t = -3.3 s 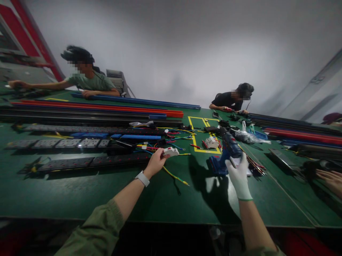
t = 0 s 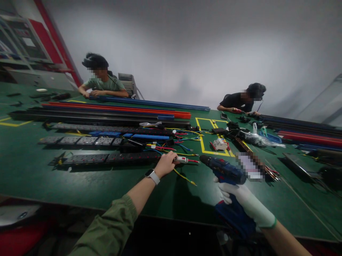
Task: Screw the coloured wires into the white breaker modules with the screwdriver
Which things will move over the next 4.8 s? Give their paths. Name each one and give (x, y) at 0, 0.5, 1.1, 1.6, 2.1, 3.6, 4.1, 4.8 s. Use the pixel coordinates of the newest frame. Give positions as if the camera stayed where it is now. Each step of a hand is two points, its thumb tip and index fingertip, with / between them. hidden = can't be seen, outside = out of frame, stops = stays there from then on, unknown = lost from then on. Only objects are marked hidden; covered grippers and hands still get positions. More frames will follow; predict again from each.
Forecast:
right hand: (218, 182)/(215, 180) (215, 189)/(212, 186) (214, 189)/(216, 191) (214, 188)/(215, 188) (213, 188)/(212, 186) (213, 187)/(219, 193) (213, 187)/(213, 188) unknown

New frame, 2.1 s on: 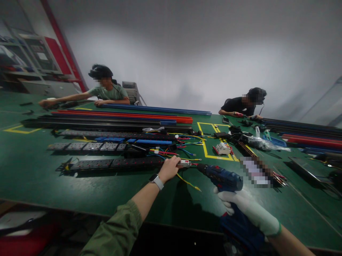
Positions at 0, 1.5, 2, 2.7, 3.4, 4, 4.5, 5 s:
right hand: (217, 193)/(216, 191) (217, 192)/(224, 198) (217, 191)/(218, 193) unknown

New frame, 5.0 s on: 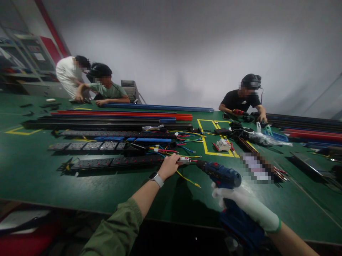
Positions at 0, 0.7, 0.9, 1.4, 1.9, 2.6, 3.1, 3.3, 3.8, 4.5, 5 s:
right hand: (216, 189)/(214, 185) (215, 188)/(218, 193) (215, 188)/(220, 194) (215, 188)/(218, 192) (215, 188)/(217, 192) (214, 188)/(218, 192) stops

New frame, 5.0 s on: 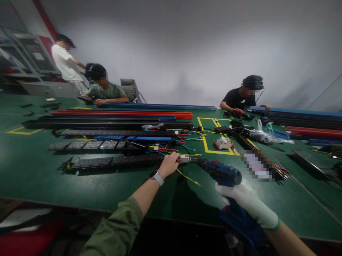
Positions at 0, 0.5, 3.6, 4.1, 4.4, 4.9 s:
blue cordless screwdriver: (228, 189) (228, 189) (251, 154) stops
white breaker module: hidden hidden (221, 145) (221, 143) (213, 141) (199, 139)
right hand: (215, 186)/(220, 192) (215, 186)/(218, 191) (246, 169)/(266, 161) (224, 144)/(228, 140) unknown

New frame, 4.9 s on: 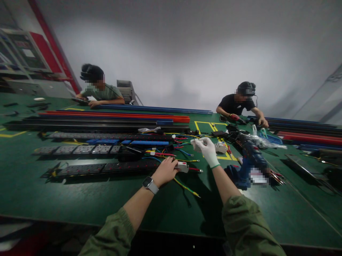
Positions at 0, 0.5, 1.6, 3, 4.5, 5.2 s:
blue cordless screwdriver: (248, 162) (248, 162) (248, 162) (248, 162) (226, 176) (212, 175)
white breaker module: (197, 144) (182, 154) stops
left hand: (179, 168)/(178, 165) (178, 169)/(178, 166) (178, 169)/(177, 166) (172, 155)/(174, 154) (177, 157)/(176, 155) (176, 157)/(176, 155)
right hand: (197, 141)/(199, 142) (181, 156)/(181, 152) (181, 154)/(180, 150) (179, 156)/(178, 153) (215, 176)/(214, 173) (203, 175)/(202, 170)

